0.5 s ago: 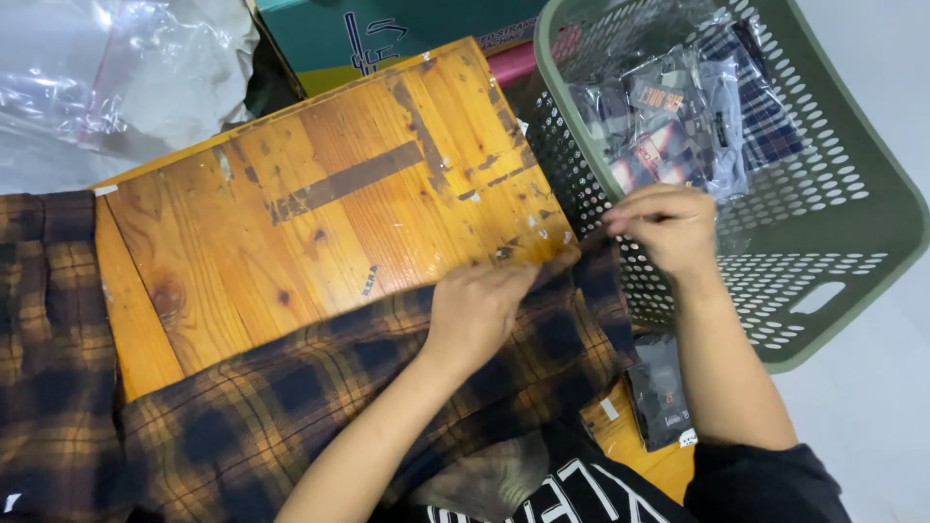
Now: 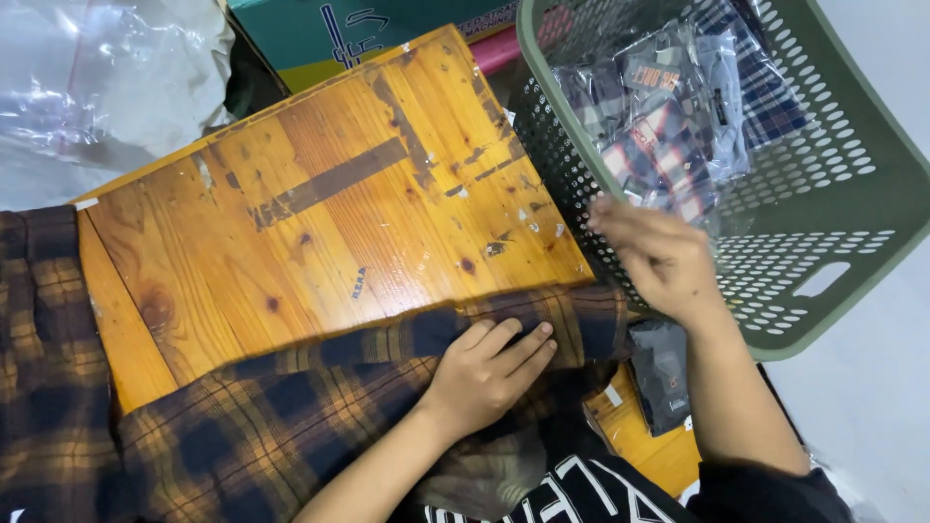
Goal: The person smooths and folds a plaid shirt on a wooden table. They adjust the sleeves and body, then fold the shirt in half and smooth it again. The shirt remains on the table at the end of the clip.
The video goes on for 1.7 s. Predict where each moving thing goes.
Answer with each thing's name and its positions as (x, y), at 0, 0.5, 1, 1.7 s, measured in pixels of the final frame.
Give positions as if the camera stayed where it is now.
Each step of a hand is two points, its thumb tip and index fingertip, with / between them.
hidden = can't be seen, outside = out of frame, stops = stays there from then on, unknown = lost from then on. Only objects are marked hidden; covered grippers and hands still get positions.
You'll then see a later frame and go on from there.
navy and orange plaid shirt: (298, 418) (279, 449) (256, 452) (262, 414)
left hand: (538, 357)/(551, 346) (534, 388)/(541, 377) (519, 379)/(529, 360) (468, 193)/(472, 177)
right hand: (623, 235)/(595, 218) (514, 232)/(502, 195) (491, 146)/(483, 107) (458, 318)/(434, 267)

